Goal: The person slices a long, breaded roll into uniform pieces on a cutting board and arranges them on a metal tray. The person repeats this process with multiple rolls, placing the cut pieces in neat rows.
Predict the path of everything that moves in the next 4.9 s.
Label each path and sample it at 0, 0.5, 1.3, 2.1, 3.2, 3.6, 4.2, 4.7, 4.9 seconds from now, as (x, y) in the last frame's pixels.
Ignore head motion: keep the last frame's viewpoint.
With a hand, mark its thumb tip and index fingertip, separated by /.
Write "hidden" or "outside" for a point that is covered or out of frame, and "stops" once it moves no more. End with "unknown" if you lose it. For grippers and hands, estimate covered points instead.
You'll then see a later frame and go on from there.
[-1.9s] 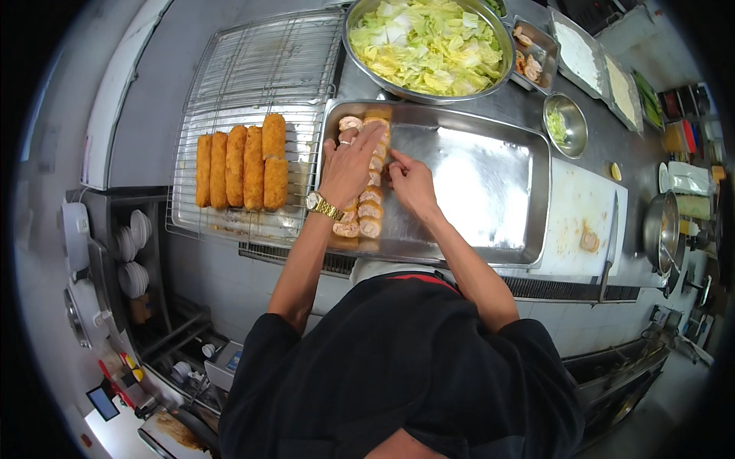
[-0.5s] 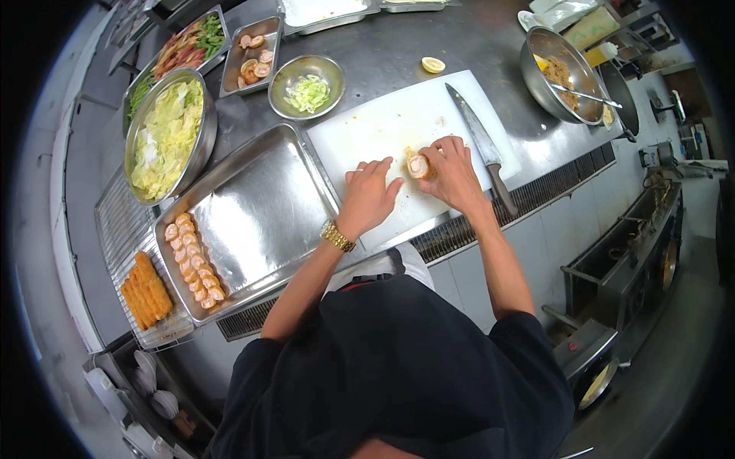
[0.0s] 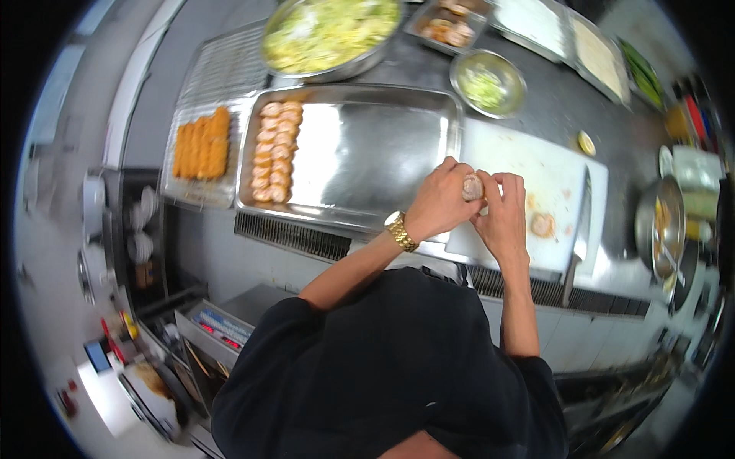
round breaded roll slice: (472, 187) (329, 174) (303, 198) (299, 198) stops
round breaded roll slice: (543, 225) (543, 225) (543, 225) (543, 225) (309, 183) (300, 184) stops
round breaded roll slice: hidden hidden hidden hidden (502, 210) (502, 210) (550, 219) (523, 192) (446, 154)
left hand: (475, 201)/(469, 174) (339, 182)/(332, 168) (291, 173)/(296, 164) (292, 182)/(296, 187) (290, 184)/(304, 158) (287, 185)/(296, 160) (296, 196)/(314, 167) (276, 177)/(274, 153) (269, 178)/(263, 159)
right hand: (474, 210)/(477, 173) (343, 191)/(326, 164) (306, 209)/(312, 190) (558, 239)/(567, 215) (309, 198)/(314, 178) (304, 197)/(307, 168) (540, 215)/(561, 214) (539, 195)/(529, 189) (465, 158)/(459, 153)

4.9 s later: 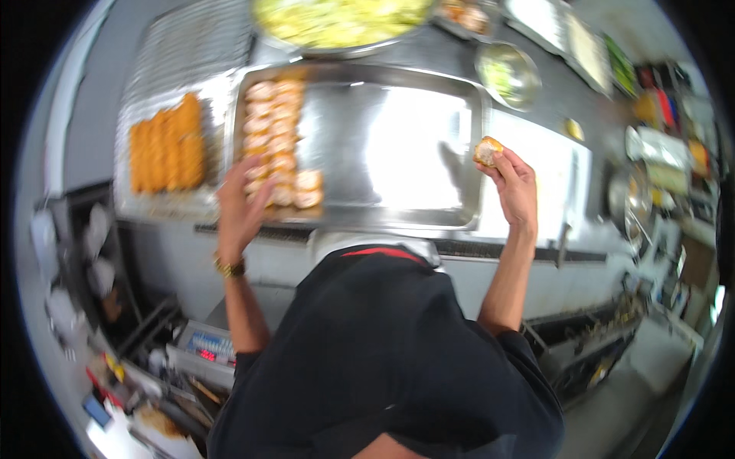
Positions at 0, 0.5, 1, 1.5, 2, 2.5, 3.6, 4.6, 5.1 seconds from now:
long breaded roll: (137, 158) (137, 158) (137, 158) (137, 158) (135, 154) (146, 149) (461, 217) (522, 145) (526, 190)
kitchen knife: (570, 209) (570, 209) (570, 209) (570, 209) (570, 209) (570, 209) (570, 209) (507, 206) (551, 208)
round breaded roll slice: (488, 151) (297, 167) (310, 161) stops
left hand: (272, 180)/(261, 155) (244, 191)/(231, 171) (223, 215)/(204, 197) (196, 213)/(184, 201) (152, 150)/(141, 150) (149, 141)/(152, 142) (465, 215)/(460, 209) (524, 163)/(508, 137) (518, 202)/(529, 179)
right hand: (496, 151)/(484, 143) (310, 177)/(306, 157) (312, 167)/(323, 138) (332, 159)/(347, 133) (362, 209)/(377, 198) (349, 215)/(364, 203) (491, 310)/(492, 303) (508, 227)/(505, 230) (544, 229)/(542, 232)

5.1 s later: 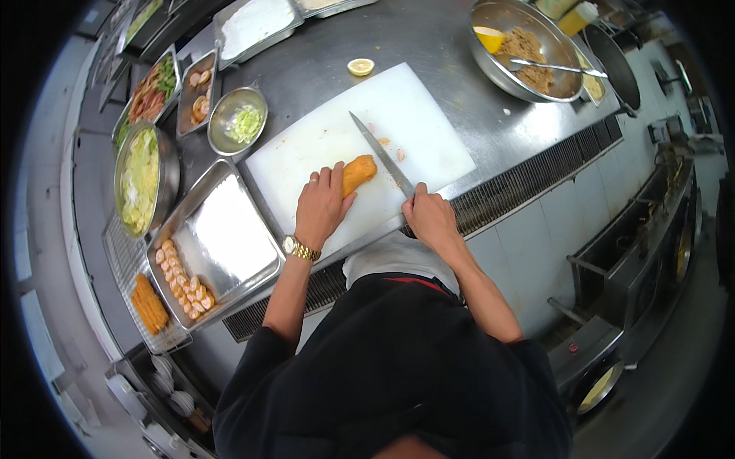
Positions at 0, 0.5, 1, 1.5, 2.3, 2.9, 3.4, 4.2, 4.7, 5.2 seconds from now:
kitchen knife: (393, 170) (382, 179) (374, 172) (387, 187) (373, 179) (365, 171) (362, 168) (358, 171) (373, 190) (362, 181)
left hand: (351, 196)/(340, 167) (359, 182)/(363, 166) (359, 180)/(363, 165) (358, 180)/(363, 164) (356, 180)/(357, 170) (357, 179)/(359, 168) (354, 177)/(355, 164) (351, 179)/(351, 171) (350, 180)/(351, 170) (345, 182)/(344, 173)
right hand: (409, 196)/(418, 197) (414, 227)/(415, 222) (406, 213)/(407, 210) (407, 219)/(410, 216) (406, 226)/(408, 222) (396, 213)/(398, 207) (388, 202)/(390, 200) (391, 210)/(393, 207) (404, 225)/(406, 222) (405, 229)/(406, 224)

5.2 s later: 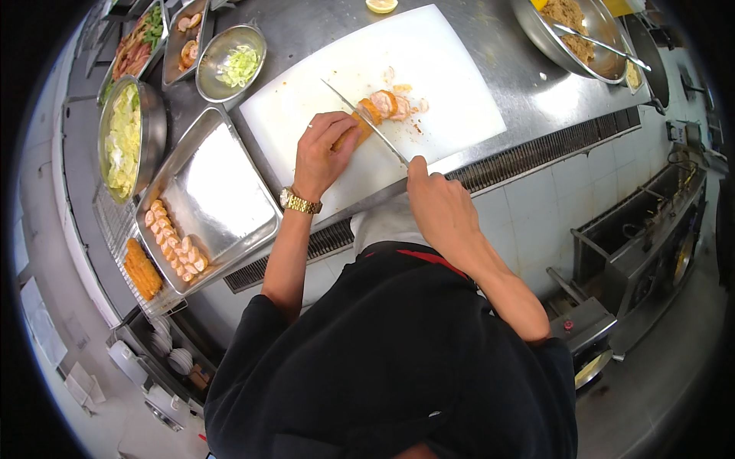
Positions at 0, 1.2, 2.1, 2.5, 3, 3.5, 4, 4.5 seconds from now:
kitchen knife: (378, 132) (375, 131) (376, 146) (386, 155) (365, 144) (364, 143) (367, 149) (366, 154)
left hand: (356, 132)/(356, 121) (354, 136)/(352, 124) (351, 139)/(351, 128) (351, 137)/(350, 127) (345, 144)/(343, 133) (345, 143)/(343, 133) (346, 144)/(345, 132) (339, 145)/(336, 137)
right hand: (423, 190)/(425, 184) (412, 174)/(415, 170) (414, 186)/(416, 183) (424, 202)/(426, 197) (415, 197)/(416, 192) (408, 188)/(408, 183) (406, 192)/(408, 189) (417, 209)/(418, 203)

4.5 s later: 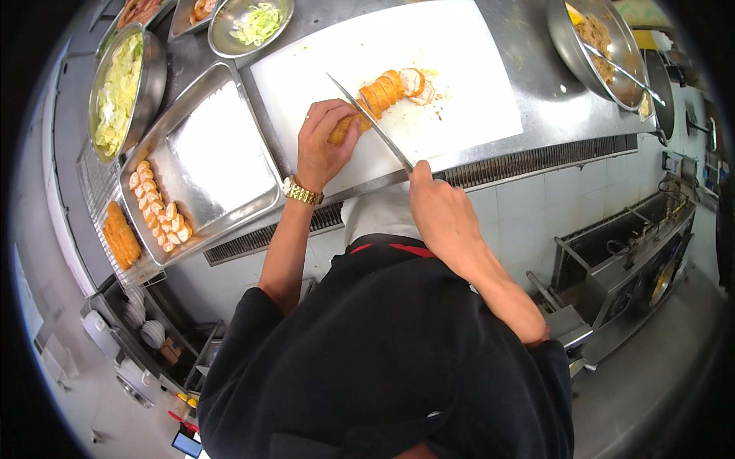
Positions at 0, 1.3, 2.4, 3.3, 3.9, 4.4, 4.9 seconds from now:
kitchen knife: (381, 133) (368, 131) (356, 120) (365, 148) (351, 126) (352, 139) (345, 137)
left hand: (354, 120)/(353, 111) (347, 142)/(345, 125) (347, 138)/(345, 119) (337, 141)/(337, 122) (331, 142)/(330, 123) stops
right hand: (428, 197)/(429, 191) (413, 190)/(415, 186) (388, 165)/(392, 161) (389, 188)/(400, 190) (390, 180)/(391, 175) (391, 200)/(393, 195) (381, 189)/(382, 185)

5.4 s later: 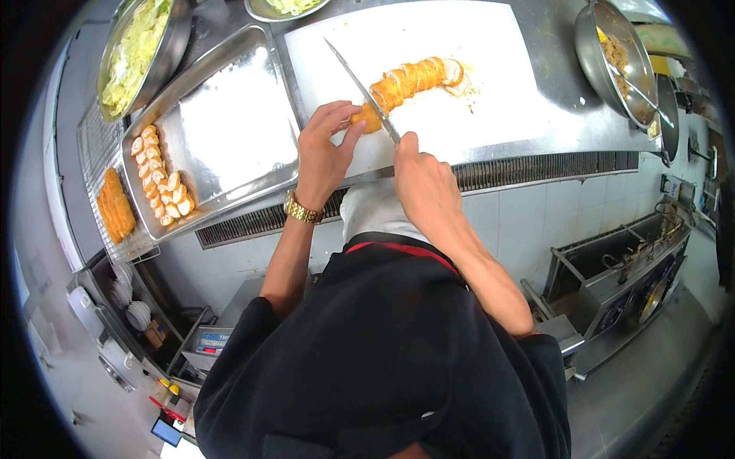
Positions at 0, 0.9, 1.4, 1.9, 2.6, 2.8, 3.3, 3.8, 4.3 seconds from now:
kitchen knife: (376, 106) (371, 128) (373, 124) (512, 114) (512, 98) (511, 96) (509, 90) (500, 77) (500, 77)
breaded roll end piece: hidden hidden (357, 117) (343, 125) outside outside (247, 94) outside outside
left hand: (361, 122)/(359, 105) (358, 119)/(357, 108) (366, 124)/(357, 104) (345, 149)/(326, 110) outside outside (234, 118)/(240, 68) outside (349, 100)/(335, 64)
right hand: (408, 164)/(412, 161) (400, 172)/(404, 169) (395, 156)/(401, 156) (509, 139)/(518, 148) (505, 125)/(519, 127) (505, 126)/(520, 127) (512, 127)/(527, 115) (469, 121)/(480, 100) (466, 103)/(480, 86)

